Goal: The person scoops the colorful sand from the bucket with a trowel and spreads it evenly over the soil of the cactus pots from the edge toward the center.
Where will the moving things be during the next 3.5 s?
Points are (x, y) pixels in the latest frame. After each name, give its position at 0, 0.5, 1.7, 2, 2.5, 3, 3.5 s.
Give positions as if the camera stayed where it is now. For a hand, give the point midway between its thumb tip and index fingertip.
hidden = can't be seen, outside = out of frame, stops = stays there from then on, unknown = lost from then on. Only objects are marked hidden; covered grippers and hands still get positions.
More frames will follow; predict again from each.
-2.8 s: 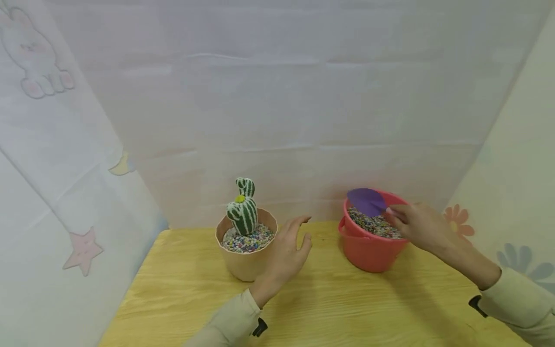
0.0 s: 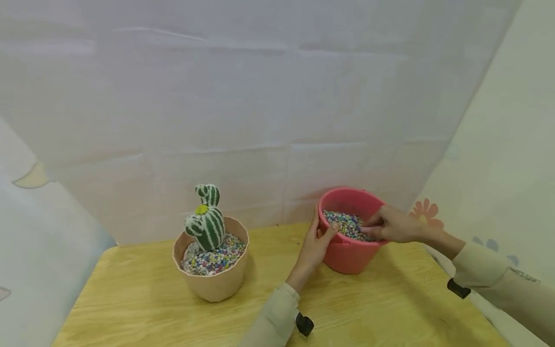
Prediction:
purple trowel with pink handle: (360, 228) (361, 229) (371, 223) (375, 222) (374, 219) (369, 217) hidden
left hand: (319, 213) (320, 214) (319, 214) (321, 218) (304, 229) (284, 234) unknown
right hand: (356, 234) (363, 230) (373, 226) stops

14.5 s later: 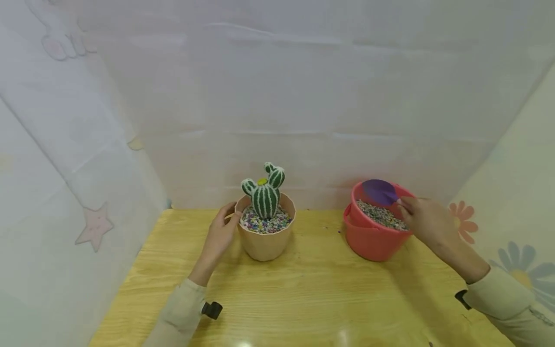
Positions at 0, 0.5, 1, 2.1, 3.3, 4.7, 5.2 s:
purple trowel with pink handle: (390, 198) (403, 204) (406, 203) (389, 210) (383, 215) (396, 207) hidden
left hand: (231, 206) (239, 200) (322, 205) (352, 198) (351, 200) (313, 215) unknown
right hand: (391, 206) (413, 214) (411, 211) (393, 215) (383, 222) (399, 215) unknown

